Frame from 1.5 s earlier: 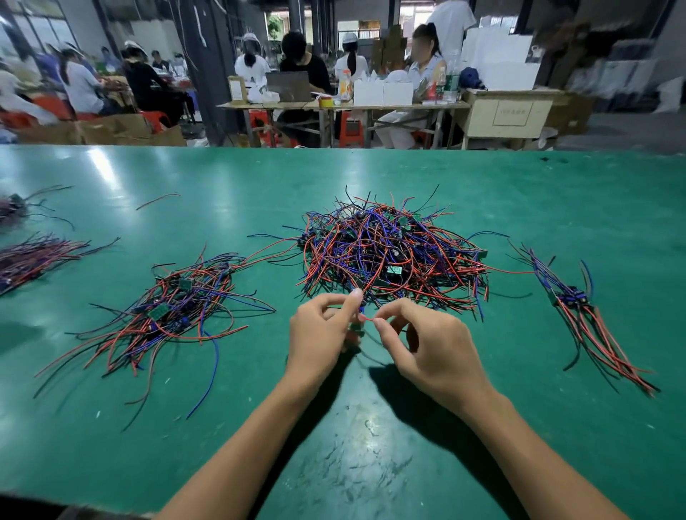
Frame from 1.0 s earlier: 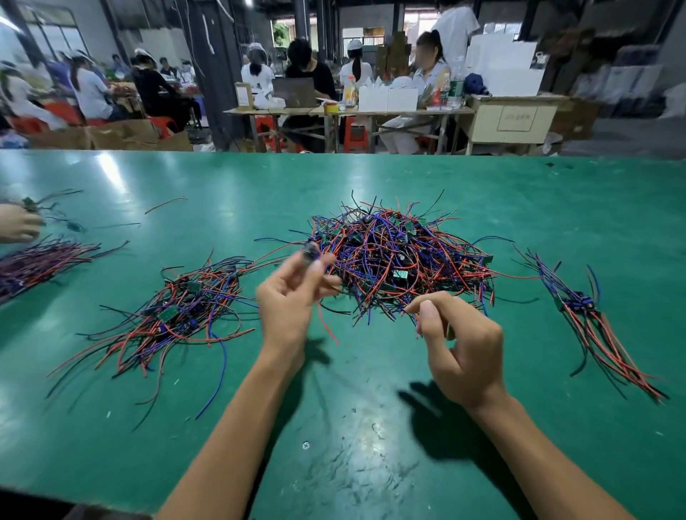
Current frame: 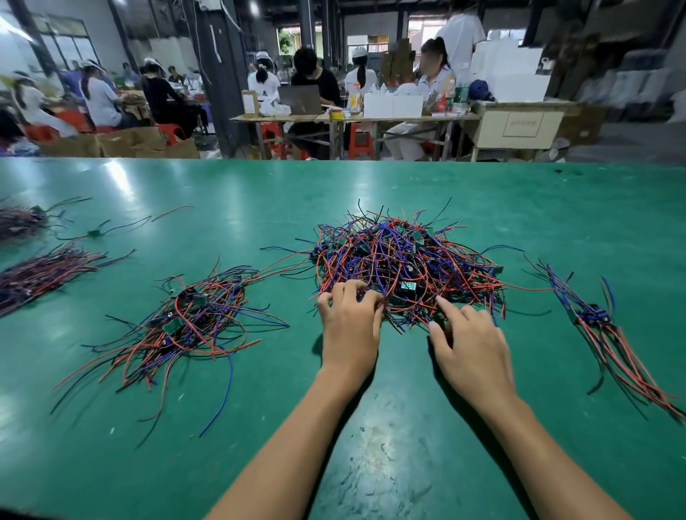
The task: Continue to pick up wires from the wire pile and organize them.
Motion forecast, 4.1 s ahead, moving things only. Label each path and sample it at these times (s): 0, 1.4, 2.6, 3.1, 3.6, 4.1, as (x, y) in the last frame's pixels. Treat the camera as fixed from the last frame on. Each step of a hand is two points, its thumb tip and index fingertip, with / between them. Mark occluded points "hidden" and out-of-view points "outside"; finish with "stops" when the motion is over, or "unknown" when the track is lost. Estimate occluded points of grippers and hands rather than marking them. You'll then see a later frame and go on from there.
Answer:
small circuit board with red, black and blue wires: hidden (429, 314) (425, 349) (420, 353) (389, 308) (463, 312)
left hand: (380, 303)/(379, 300) (428, 320)/(437, 315) (440, 348)/(438, 360) (436, 340)/(449, 346) (387, 289)/(396, 294) (392, 307)/(399, 300)
right hand: (432, 321)/(439, 297) (444, 306)/(459, 279) (485, 308)/(470, 302) (487, 287)/(451, 293) (395, 324)/(401, 309) (467, 291)/(459, 304)

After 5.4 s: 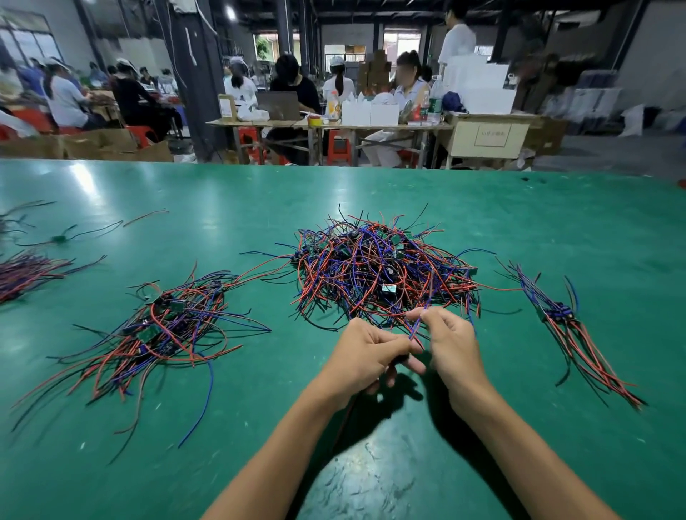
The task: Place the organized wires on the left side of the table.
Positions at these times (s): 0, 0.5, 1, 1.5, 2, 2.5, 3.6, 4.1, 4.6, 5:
small circuit board with red, black and blue wires: (405, 345) (416, 362) (418, 319) (421, 306) (435, 323) hidden hidden hidden hidden hidden
small circuit board with red, black and blue wires: hidden hidden hidden hidden hidden hidden (421, 316) (416, 333) (395, 384) (395, 348)
left hand: (413, 344)/(421, 356) (421, 357)/(431, 371) (391, 328)/(394, 331) (393, 326)/(394, 314) (401, 323)/(397, 342) (380, 315)/(382, 340) (391, 321)/(392, 319) (411, 321)/(417, 312) (367, 309)/(375, 302) (403, 316)/(406, 320)
right hand: (423, 312)/(405, 317) (463, 293)/(441, 295) (443, 292)/(428, 300) (451, 296)/(437, 285) (466, 287)/(447, 288) (533, 302)/(561, 295) (448, 282)/(449, 286) (456, 269)/(446, 277) (377, 347)/(387, 356) (404, 313)/(401, 306)

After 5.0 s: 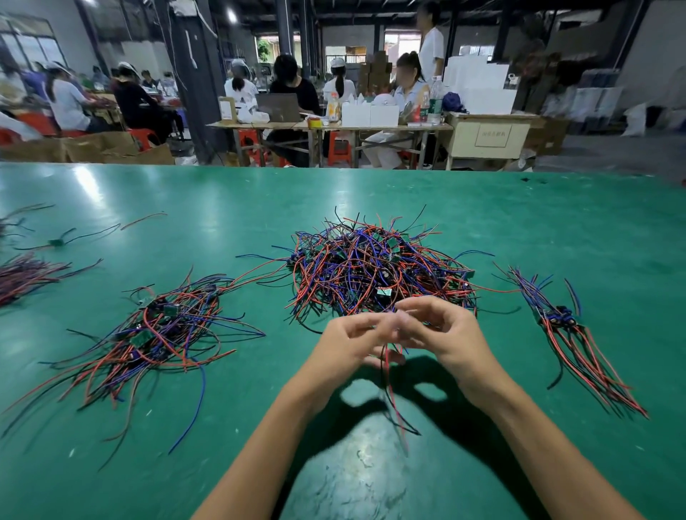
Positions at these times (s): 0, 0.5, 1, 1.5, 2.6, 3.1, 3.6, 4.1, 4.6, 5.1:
small circuit board with red, black and blue wires: hidden hidden (369, 305) (375, 301) (381, 332) (380, 345) (394, 366) (382, 351) (386, 352) (389, 316)
left hand: (396, 321)/(401, 324) (216, 289)/(216, 265) (367, 324)/(365, 291) (378, 314)/(376, 316) (377, 325)/(391, 323) (388, 330)/(393, 338) (407, 360)/(397, 369) (395, 342)/(395, 351) (387, 336)/(399, 338) (384, 320)/(383, 313)
right hand: (397, 318)/(395, 310) (385, 341)/(397, 337) (423, 300)/(422, 299) (452, 280)/(479, 266) (395, 316)/(392, 314) (388, 322)/(369, 317) (448, 309)/(429, 301) (434, 284)/(405, 295) (393, 311)/(377, 309) (400, 307)/(391, 314)

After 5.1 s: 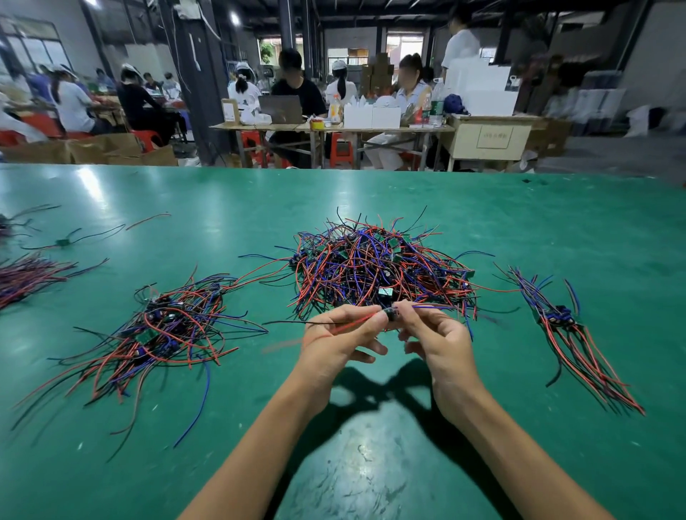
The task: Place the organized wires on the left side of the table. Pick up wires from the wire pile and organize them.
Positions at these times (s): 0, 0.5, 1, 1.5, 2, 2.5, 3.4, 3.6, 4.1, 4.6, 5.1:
small circuit board with red, black and blue wires: (390, 314) (412, 323) (383, 343) (384, 359) (388, 381) (404, 329) (434, 312) (485, 312) hidden hidden hidden
left hand: (385, 318)/(384, 311) (373, 308)/(380, 305) (393, 330)/(399, 335) (392, 346)/(392, 371) (398, 367)/(404, 382) (380, 333)/(387, 340) (370, 322)/(367, 329) (373, 323)/(372, 337) (361, 322)/(358, 342) (379, 326)/(379, 344) (350, 298)/(362, 299)
right hand: (401, 305)/(392, 312) (413, 301)/(398, 306) (387, 317)/(371, 315) (395, 325)/(379, 329) (439, 310)/(429, 307) (421, 301)/(407, 303) (459, 295)/(447, 289) (504, 278)/(482, 277) (521, 272)/(527, 266) (470, 284)/(471, 289) (364, 342)/(357, 348)

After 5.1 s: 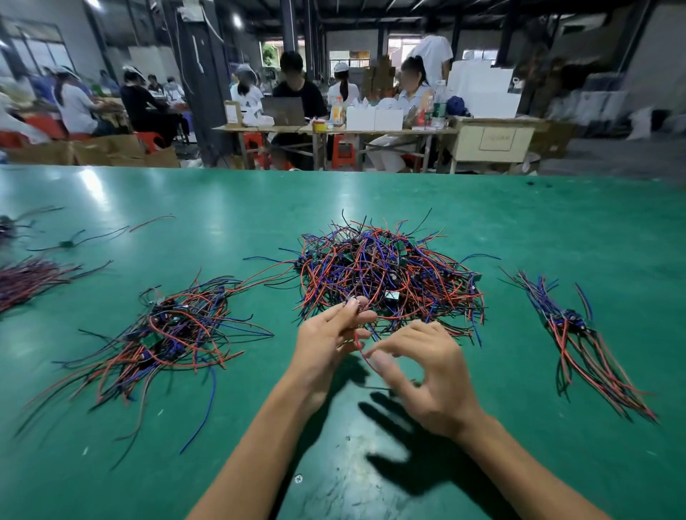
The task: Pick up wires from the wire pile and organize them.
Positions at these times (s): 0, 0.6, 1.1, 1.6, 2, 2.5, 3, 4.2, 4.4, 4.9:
small circuit board with red, black and blue wires: (359, 316) (366, 312) (398, 341) (292, 273) hidden hidden hidden hidden hidden hidden
small circuit board with red, black and blue wires: hidden hidden hidden hidden hidden hidden (375, 328) (396, 344) (385, 357) (392, 357)
left hand: (357, 302)/(370, 303) (364, 300)/(381, 300) (387, 345)/(395, 351) (289, 287)/(298, 284) (238, 312)/(191, 301) (335, 340)/(356, 300) (378, 337)/(382, 323) (405, 335)/(414, 332) (395, 344)/(410, 352) (396, 340)/(411, 350)
right hand: (374, 348)/(366, 354) (412, 367)/(386, 326) (425, 305)/(406, 312) (431, 297)/(410, 300) (403, 341)/(408, 331) (404, 336)/(404, 331) (431, 316)/(420, 309) (409, 317)/(398, 322) (399, 323)/(395, 335) (396, 329)/(378, 333)

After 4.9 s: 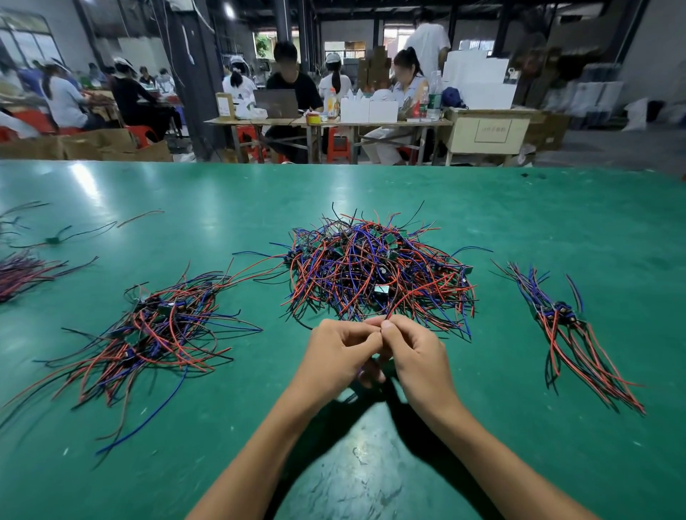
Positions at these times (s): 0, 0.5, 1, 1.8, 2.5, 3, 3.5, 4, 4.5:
small circuit board with red, black and blue wires: (379, 352) (382, 366) (381, 366) (367, 306) (390, 313) (402, 339) (377, 341) (393, 353) (383, 343)
left hand: (384, 334)/(398, 344) (394, 355)/(400, 366) (391, 354)/(406, 367) (360, 296)/(371, 307) (381, 308)/(377, 307) (385, 316)/(404, 330) (379, 318)/(398, 331) (402, 340)/(409, 367) (388, 332)/(400, 354)
right hand: (384, 323)/(366, 327) (432, 308)/(413, 306) (436, 298)/(415, 301) (373, 320)/(372, 310) (404, 291)/(388, 305) (400, 308)/(393, 327) (390, 310)/(376, 301) (432, 302)/(405, 304) (439, 284)/(413, 287)

